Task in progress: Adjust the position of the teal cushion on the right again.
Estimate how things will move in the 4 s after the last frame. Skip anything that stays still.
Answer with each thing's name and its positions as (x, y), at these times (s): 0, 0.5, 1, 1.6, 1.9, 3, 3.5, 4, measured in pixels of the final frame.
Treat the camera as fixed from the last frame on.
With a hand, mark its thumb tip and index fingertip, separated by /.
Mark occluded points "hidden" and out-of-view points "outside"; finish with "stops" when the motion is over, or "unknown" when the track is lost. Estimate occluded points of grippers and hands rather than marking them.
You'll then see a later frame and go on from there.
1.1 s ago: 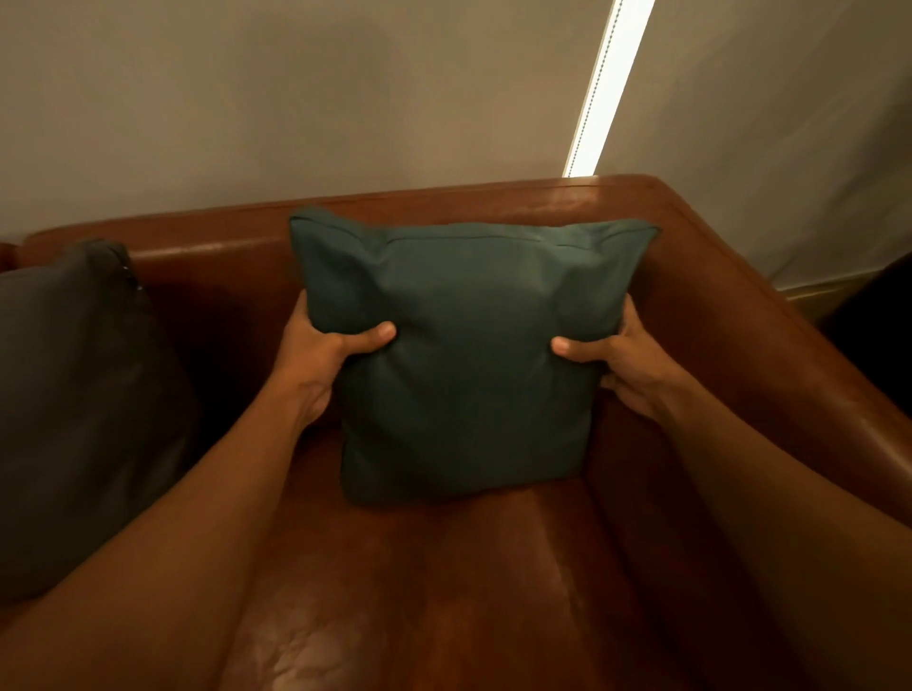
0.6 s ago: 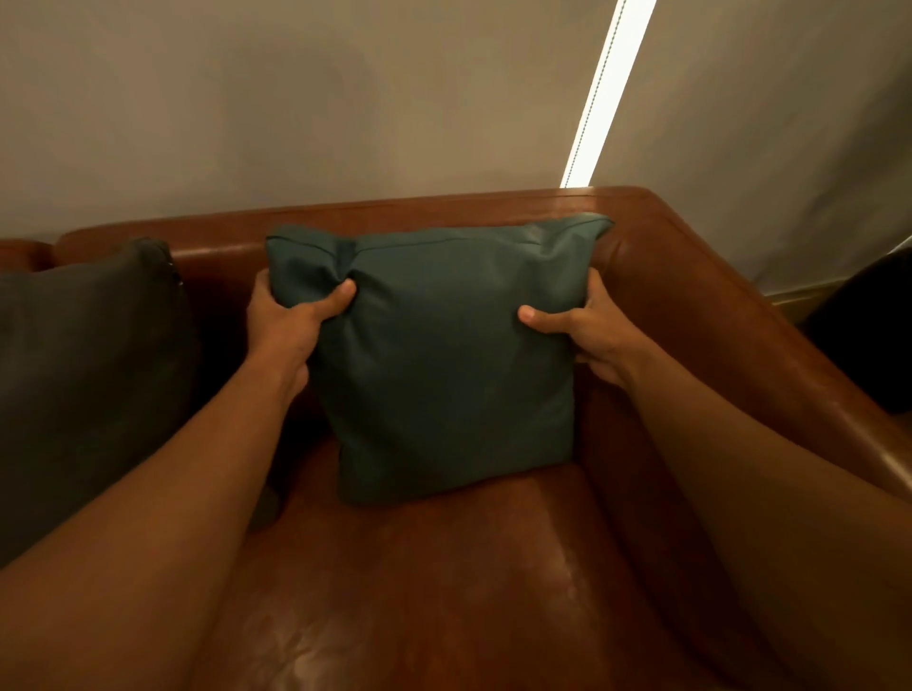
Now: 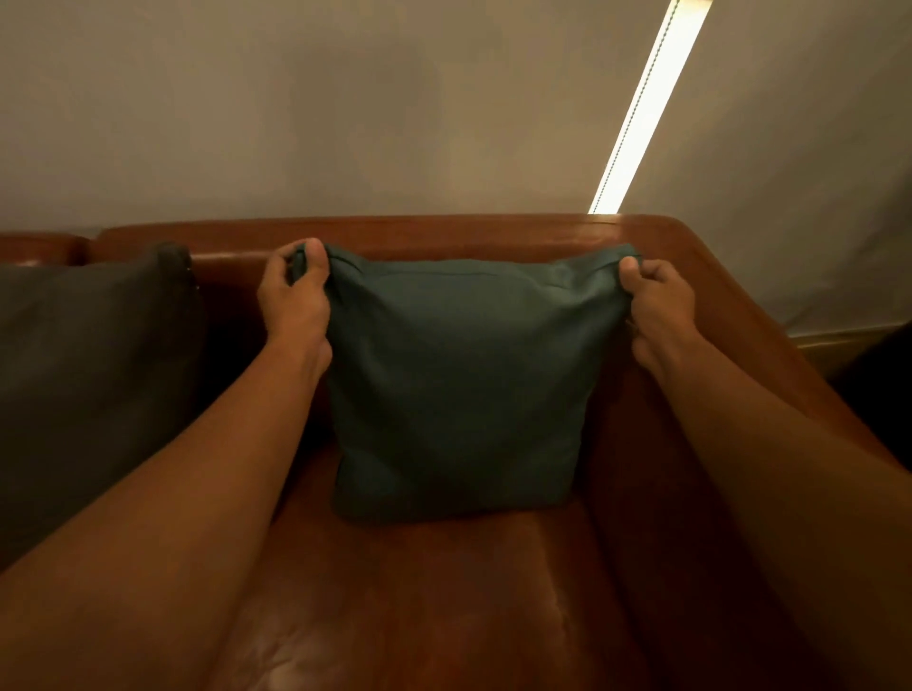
teal square cushion: (459, 382) (486, 379) (490, 384) (481, 373) (479, 373) (483, 379) (482, 360) (483, 363)
left hand: (318, 238)/(316, 244) (378, 304)/(326, 291) (419, 351)/(355, 306) (450, 478)/(470, 351) (455, 461)/(423, 339) (470, 483)/(478, 344) (467, 446)/(463, 318) (469, 435)/(465, 314)
right hand: (620, 262)/(621, 274) (603, 289)/(616, 277) (572, 341)/(594, 308) (480, 432)/(539, 323) (523, 371)/(601, 309) (485, 446)/(522, 332) (492, 430)/(512, 317) (492, 426)/(508, 315)

